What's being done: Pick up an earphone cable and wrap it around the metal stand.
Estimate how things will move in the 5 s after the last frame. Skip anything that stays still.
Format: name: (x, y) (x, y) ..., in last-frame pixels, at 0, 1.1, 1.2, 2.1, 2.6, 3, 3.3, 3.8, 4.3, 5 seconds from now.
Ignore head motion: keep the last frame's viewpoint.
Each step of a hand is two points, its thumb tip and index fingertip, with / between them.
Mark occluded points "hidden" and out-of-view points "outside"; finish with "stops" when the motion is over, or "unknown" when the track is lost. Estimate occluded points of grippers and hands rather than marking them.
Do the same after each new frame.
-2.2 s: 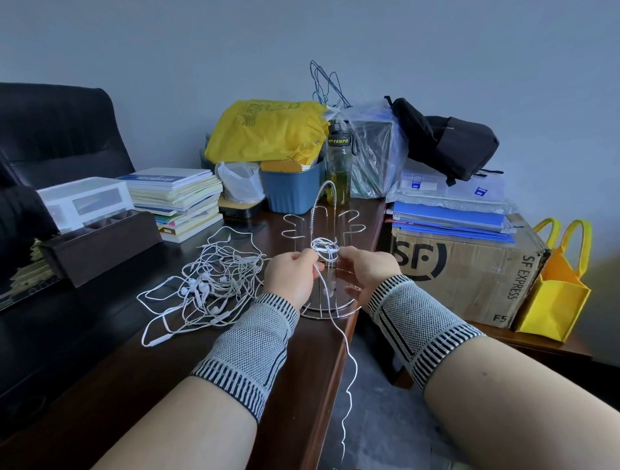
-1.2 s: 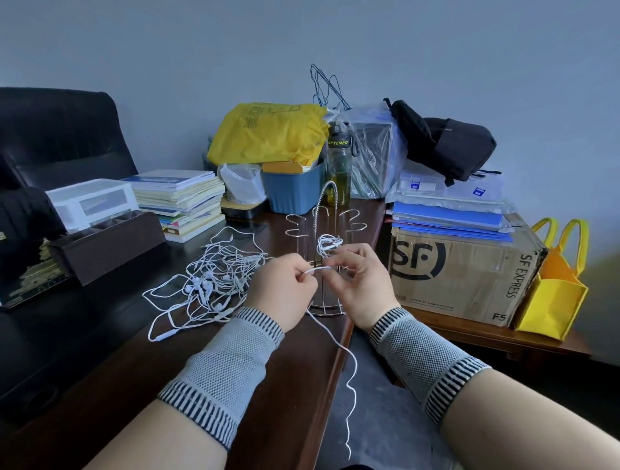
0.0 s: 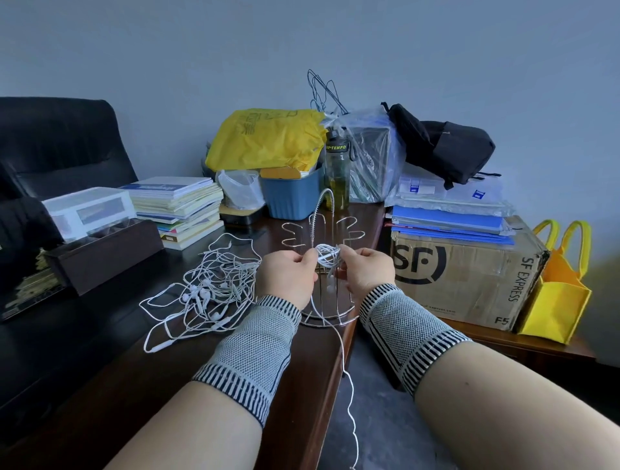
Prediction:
white earphone cable: (326, 258) (325, 261) (325, 261) (333, 268) (336, 267) (337, 271) (338, 270) (337, 267) (335, 266) (343, 270)
metal wire stand: (326, 265) (325, 264) (325, 264) (333, 268) (335, 268) (336, 270) (337, 270) (338, 271) stops
left hand: (309, 247)/(317, 275) (310, 274)/(316, 276) (308, 275)/(314, 271) (316, 276)/(329, 253) (322, 248)/(327, 255) (328, 259)/(327, 252) (330, 259)/(328, 251) (332, 264)/(334, 253) (327, 257)/(330, 252) (333, 262)/(331, 249)
right hand: (341, 247)/(345, 261) (321, 280)/(321, 280) (319, 278)/(328, 288) (331, 289)/(343, 308) (327, 289)/(340, 313) (325, 294)/(341, 316) (361, 265)/(355, 281) (340, 249)/(328, 258) (329, 246)/(330, 259) (340, 293)/(339, 290)

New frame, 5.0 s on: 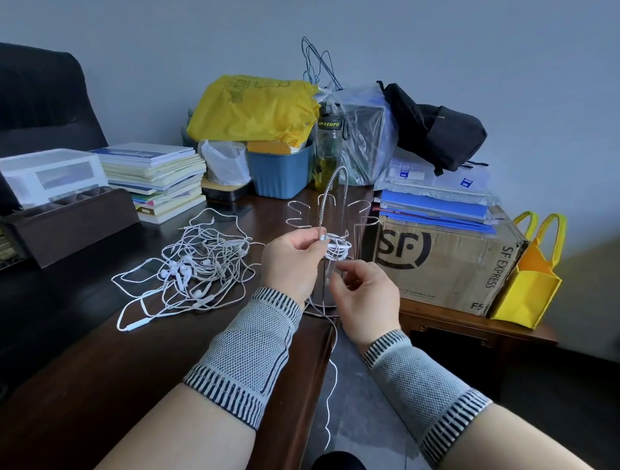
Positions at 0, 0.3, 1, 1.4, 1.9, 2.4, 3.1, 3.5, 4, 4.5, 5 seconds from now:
white earphone cable: (336, 249) (336, 248) (333, 247) (334, 246) (335, 246) (334, 247) (345, 249) (339, 248) (335, 263) (315, 241) (320, 240)
metal wire stand: (335, 250) (333, 249) (327, 249) (328, 249) (329, 249) (329, 249) (340, 253) (333, 251) (329, 249) (313, 244) (316, 244)
left hand: (327, 239)/(325, 226) (323, 239)/(326, 227) (320, 241)/(322, 226) (322, 240)/(324, 228) (323, 241)/(324, 229) (323, 241)/(324, 230) (332, 244)/(333, 237) (325, 243)/(317, 238) (320, 239)/(320, 240) (300, 238)/(302, 232) (311, 233)/(308, 228)
right hand: (332, 273)/(331, 269) (333, 262)/(327, 262) (329, 261)/(329, 273) (302, 281)/(307, 273) (316, 274)/(311, 292) (362, 267)/(362, 286) (334, 214)/(346, 210) (322, 225)/(332, 224) (320, 221)/(320, 227) (334, 251)/(329, 255) (330, 246)/(351, 265)

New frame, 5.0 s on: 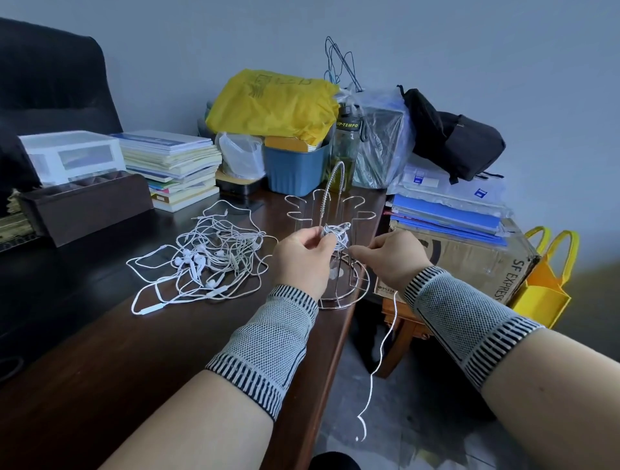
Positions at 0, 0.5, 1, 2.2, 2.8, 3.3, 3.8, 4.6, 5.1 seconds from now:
left hand: (330, 231)/(328, 226) (333, 234)/(331, 233) (332, 235)/(328, 234) (330, 238)/(330, 232) (335, 236)/(333, 234) (333, 237)/(326, 237) (328, 235)/(324, 236) (321, 234)/(319, 228) (300, 246)/(304, 238)
right hand: (348, 246)/(368, 266) (360, 205)/(369, 218) (327, 219)/(335, 221) (369, 254)/(375, 268) (341, 209)/(348, 211) (328, 221)/(337, 222) (333, 208)/(331, 215) (368, 264)/(346, 261) (353, 255)/(356, 267)

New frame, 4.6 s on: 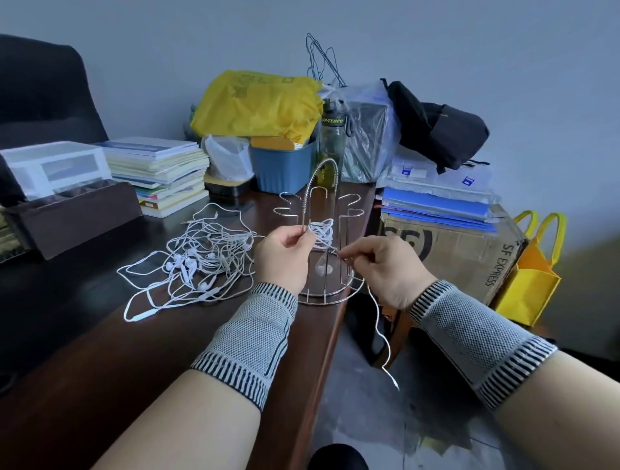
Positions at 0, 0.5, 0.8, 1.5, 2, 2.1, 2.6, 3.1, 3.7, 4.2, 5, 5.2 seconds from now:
white earphone cable: (322, 235) (324, 241) (323, 243) (334, 238) (335, 239) (335, 239) (333, 243) (332, 242) (339, 241) (337, 238) (327, 238) (326, 237)
left hand: (310, 230)/(307, 225) (290, 243)/(293, 236) (336, 271)/(334, 274) (322, 199)/(301, 227) (316, 216)/(306, 253) (316, 219)/(308, 255) (313, 245)/(326, 265) (323, 263)/(332, 272) (315, 263)/(312, 274) (330, 217)/(327, 246) (306, 218)/(305, 253) (302, 221)/(302, 256)
right hand: (357, 257)/(336, 256) (342, 250)/(345, 261) (340, 253)/(340, 269) (349, 225)/(348, 235) (344, 230)/(345, 238) (344, 231)/(345, 239) (340, 236)/(344, 245) (352, 249)/(351, 250) (326, 261)/(329, 261) (354, 227)/(347, 244) (346, 223)/(338, 244) (345, 222)/(336, 242)

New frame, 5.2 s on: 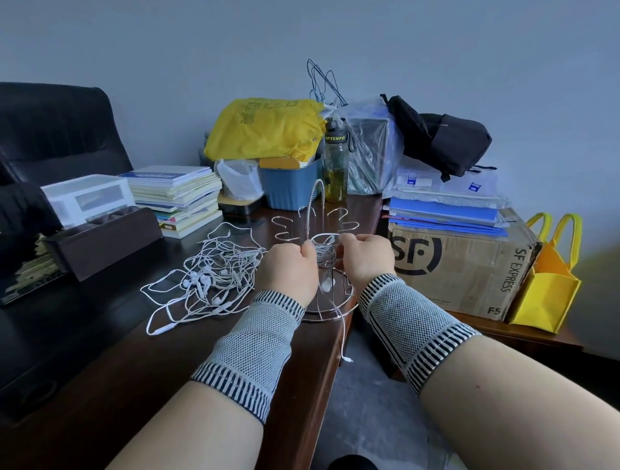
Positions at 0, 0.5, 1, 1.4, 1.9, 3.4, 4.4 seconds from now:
left hand: (301, 236)/(304, 268) (304, 258)/(312, 283) (324, 284)/(312, 311) (331, 303)/(317, 312) (309, 245)/(312, 260) (304, 239)/(315, 277) (329, 280)/(315, 308)
right hand: (343, 235)/(336, 254) (334, 241)/(334, 258) (317, 261)/(323, 279) (317, 268)/(322, 272) (316, 269)/(316, 273) (333, 238)/(332, 253) (339, 262)/(342, 259)

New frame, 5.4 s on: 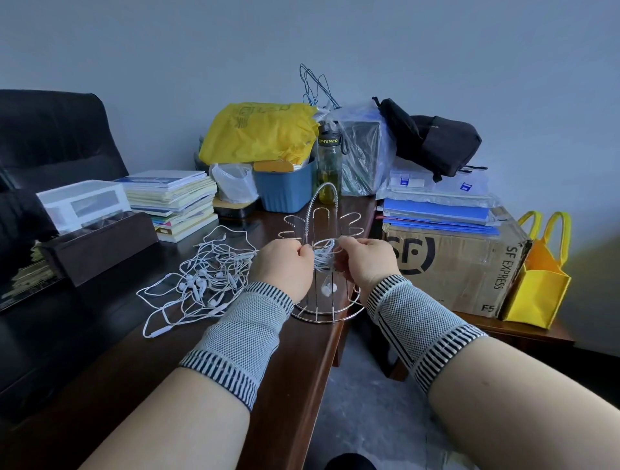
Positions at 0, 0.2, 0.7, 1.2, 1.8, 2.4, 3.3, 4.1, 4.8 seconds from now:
metal wire stand: (324, 259) (324, 258) (323, 257) (316, 258) (315, 257) (313, 260) stops
left hand: (301, 240)/(295, 270) (305, 254)/(300, 282) (322, 277)/(318, 299) (298, 251)/(302, 268) (296, 229)/(293, 263) (308, 263)/(306, 288) (285, 262)/(301, 269) (318, 257)/(324, 255) (317, 260)/(320, 264)
right hand: (339, 238)/(333, 257) (334, 238)/(332, 258) (330, 278)/(311, 265) (325, 255)/(326, 260) (330, 238)/(329, 251) (324, 251)/(330, 267) (311, 269)/(311, 282) (320, 274)/(320, 279) (321, 261)/(324, 257)

